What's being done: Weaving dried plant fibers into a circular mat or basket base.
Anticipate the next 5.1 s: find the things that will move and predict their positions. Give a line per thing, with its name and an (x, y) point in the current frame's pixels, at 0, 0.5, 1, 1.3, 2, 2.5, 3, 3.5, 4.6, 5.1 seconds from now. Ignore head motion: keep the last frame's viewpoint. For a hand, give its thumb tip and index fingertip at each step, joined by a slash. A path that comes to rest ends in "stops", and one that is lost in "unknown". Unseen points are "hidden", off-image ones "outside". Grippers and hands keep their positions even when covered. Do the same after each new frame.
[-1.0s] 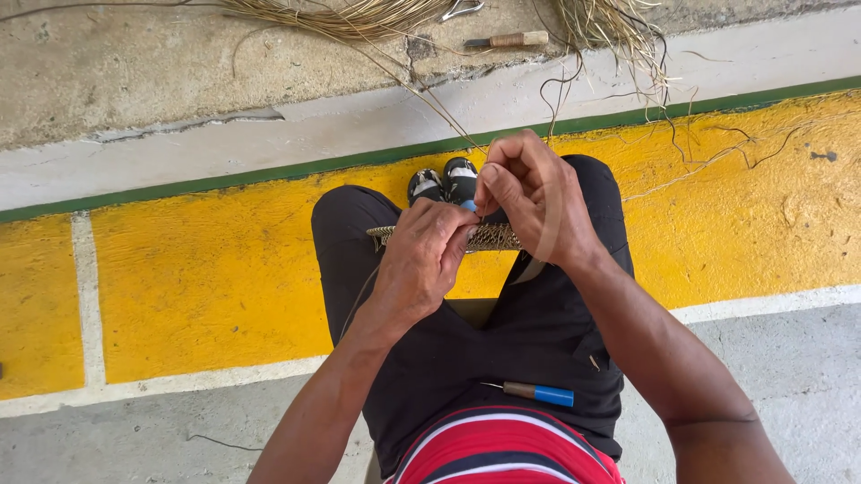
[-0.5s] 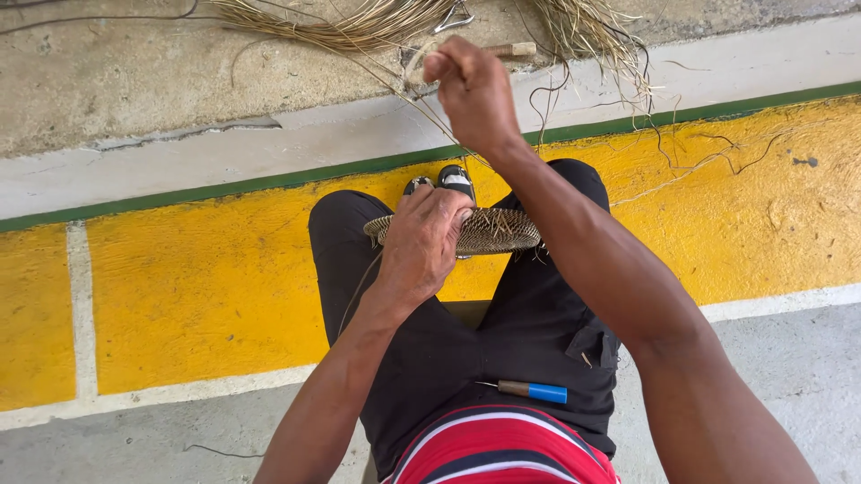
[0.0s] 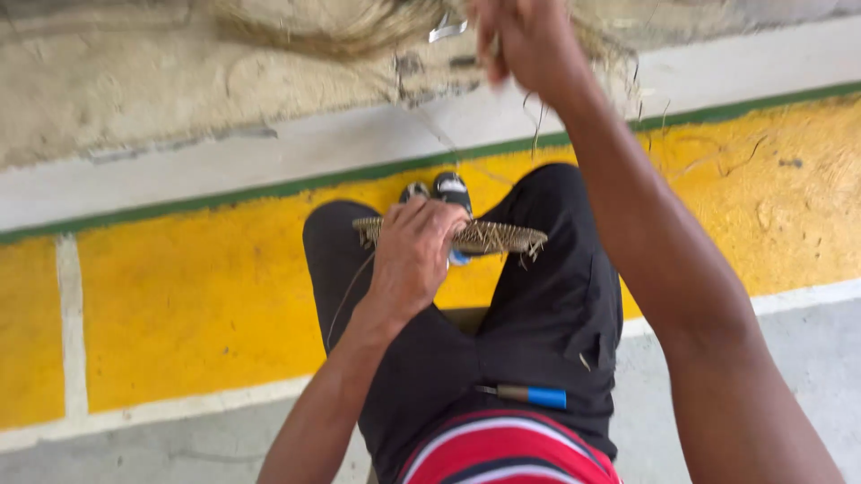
round woven fiber mat: (455, 235) (464, 242) (463, 243) (463, 242) (455, 239) (447, 230) (442, 214) (456, 239) (447, 253) (447, 252)
blue-handled awl: (529, 395) (529, 395) (529, 395) (529, 395) (529, 395) (529, 395) (529, 395) (536, 403) (532, 270) (532, 273)
thin dried fiber strand: (467, 115) (527, 169) (531, 217) (539, 211) (592, 188) hidden hidden hidden hidden hidden
left hand: (456, 229)/(465, 217) (459, 204)/(462, 196) (459, 207)/(467, 196) (460, 210)/(468, 201) (453, 209)/(463, 199) (449, 215)/(460, 199) (451, 210)/(461, 193) (459, 208)/(458, 197) (459, 286)/(457, 272) (457, 288)/(457, 276)
right hand: (487, 10)/(479, 29) (547, 175)/(536, 180) (554, 222)/(542, 220) (548, 218)/(543, 211) (579, 223)/(564, 210) (489, 14)/(492, 19) unknown

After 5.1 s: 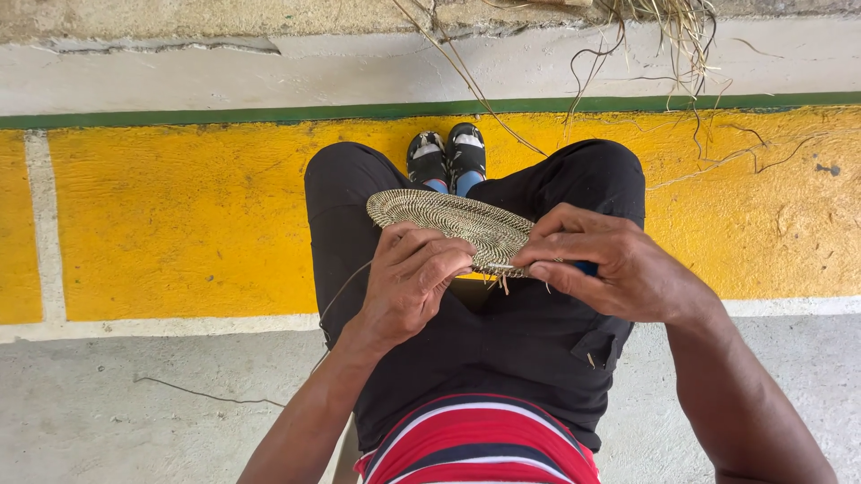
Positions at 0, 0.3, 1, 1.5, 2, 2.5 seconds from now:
blue-handled awl: (552, 268) (548, 272) (566, 249) (561, 257) (577, 260) (566, 268)
left hand: (465, 270)/(469, 259) (465, 270)/(469, 258) (476, 253)/(475, 243) (478, 264)/(478, 253) (483, 250)/(482, 238) (480, 273)/(481, 263)
right hand: (537, 275)/(514, 259) (526, 284)/(506, 264) (545, 267)/(530, 239) (541, 279)/(514, 255) (557, 255)/(537, 217) (552, 290)/(522, 268)

